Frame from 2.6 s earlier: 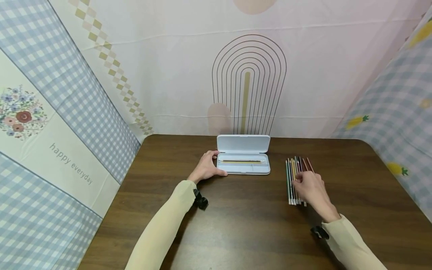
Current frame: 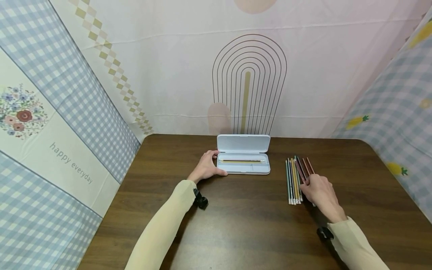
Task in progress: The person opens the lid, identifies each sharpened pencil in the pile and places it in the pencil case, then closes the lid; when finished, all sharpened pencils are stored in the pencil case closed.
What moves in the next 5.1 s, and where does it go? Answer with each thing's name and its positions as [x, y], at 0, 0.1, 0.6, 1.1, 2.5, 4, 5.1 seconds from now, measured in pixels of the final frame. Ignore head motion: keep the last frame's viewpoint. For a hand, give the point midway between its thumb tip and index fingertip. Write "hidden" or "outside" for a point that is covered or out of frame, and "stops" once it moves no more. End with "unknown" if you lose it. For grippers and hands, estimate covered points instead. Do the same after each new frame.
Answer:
red-pink pencil: [305, 179] [304, 179] [294, 169] [272, 163] [243, 159] stops
right hand: [305, 188] [306, 188] [301, 178] [281, 169] [251, 159] [250, 157] [273, 166]

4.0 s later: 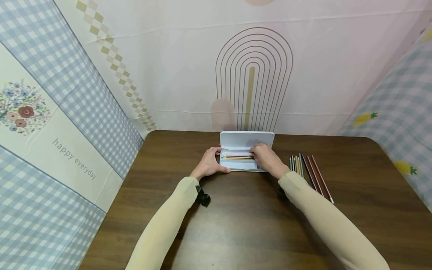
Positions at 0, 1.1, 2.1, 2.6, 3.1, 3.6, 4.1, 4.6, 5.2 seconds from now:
yellow pencil: [300, 179] [300, 179] [300, 179] [301, 178] [303, 177] [304, 177] [306, 175] [300, 167] [283, 164]
right hand: [253, 154] [278, 164] [304, 182] [305, 185] [307, 186] [307, 186] [309, 184] [304, 177] [291, 170]

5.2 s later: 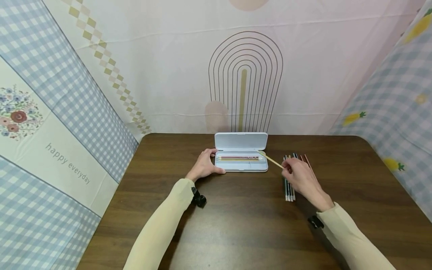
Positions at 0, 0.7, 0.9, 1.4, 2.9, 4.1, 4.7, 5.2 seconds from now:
yellow pencil: [277, 164] [251, 157] [248, 157] [241, 155] stops
right hand: [284, 169] [262, 159] [258, 158] [251, 156] [249, 155] [256, 157] [273, 166] [287, 177]

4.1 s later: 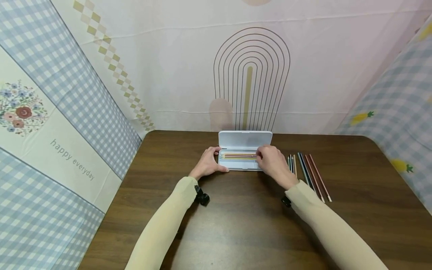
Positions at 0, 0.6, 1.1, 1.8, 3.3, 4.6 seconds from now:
dark navy pencil: [292, 165] [292, 165] [292, 165] [292, 165] [298, 178] [266, 159]
right hand: [260, 156] [278, 165] [291, 177] [300, 186] [299, 185] [277, 165]

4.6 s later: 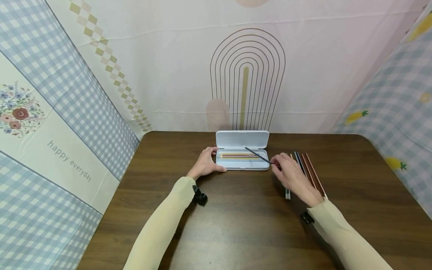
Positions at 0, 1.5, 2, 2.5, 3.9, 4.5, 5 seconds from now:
dark navy pencil: [262, 157] [241, 154] stops
green pencil: [286, 191] [286, 191] [286, 191] [286, 191] [286, 191] [286, 191] [285, 176]
right hand: [274, 164] [251, 157] [250, 156] [250, 155] [282, 173] [286, 180] [288, 180]

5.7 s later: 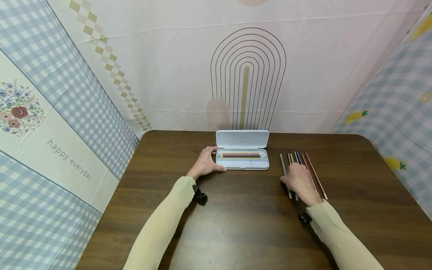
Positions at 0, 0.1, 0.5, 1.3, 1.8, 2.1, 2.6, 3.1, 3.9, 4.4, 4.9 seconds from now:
green pencil: [286, 175] [286, 174] [285, 171] [265, 161] [251, 156] [246, 154] [242, 153] stops
right hand: [288, 179] [288, 179] [287, 177] [273, 167] [261, 158] [255, 155] [250, 152] [247, 153] [246, 151] [260, 129] [259, 136]

